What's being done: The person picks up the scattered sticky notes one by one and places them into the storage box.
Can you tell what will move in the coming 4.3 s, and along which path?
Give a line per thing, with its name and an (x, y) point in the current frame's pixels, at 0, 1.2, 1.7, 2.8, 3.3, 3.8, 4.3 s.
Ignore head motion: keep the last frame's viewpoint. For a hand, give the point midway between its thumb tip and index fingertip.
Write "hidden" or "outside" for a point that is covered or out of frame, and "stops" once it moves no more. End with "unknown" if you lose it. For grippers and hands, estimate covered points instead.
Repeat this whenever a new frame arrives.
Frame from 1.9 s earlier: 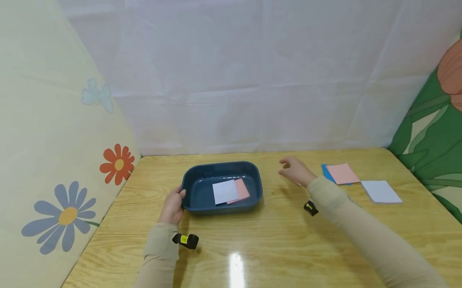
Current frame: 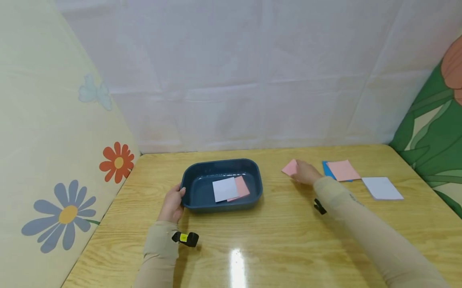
right hand: (298, 168) (298, 172) (299, 178) unknown

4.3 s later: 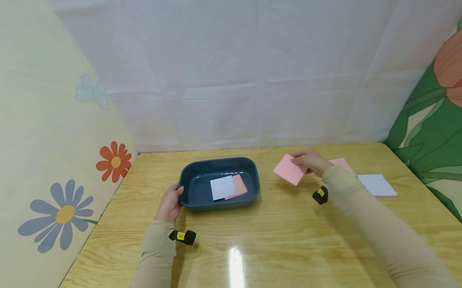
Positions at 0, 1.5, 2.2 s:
pink sticky note pad: (290, 170) (268, 173) hidden
right hand: (295, 159) (269, 162) unknown

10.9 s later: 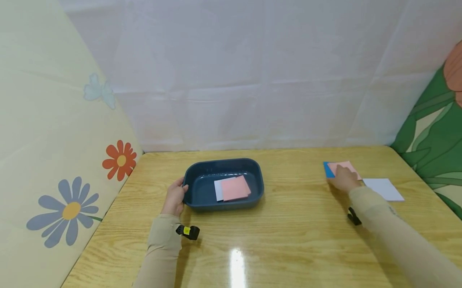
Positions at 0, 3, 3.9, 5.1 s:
pink sticky note pad: (344, 171) (343, 164) (333, 162) (308, 159)
right hand: (339, 176) (356, 157) (345, 153) (319, 151)

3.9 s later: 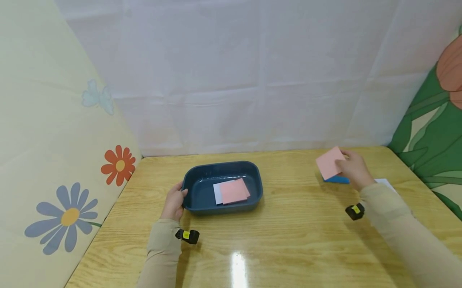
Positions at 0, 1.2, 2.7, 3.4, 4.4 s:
pink sticky note pad: (331, 163) (306, 161) (282, 163) (274, 164) (262, 166)
right hand: (342, 154) (317, 153) (291, 154) (282, 156) (269, 156)

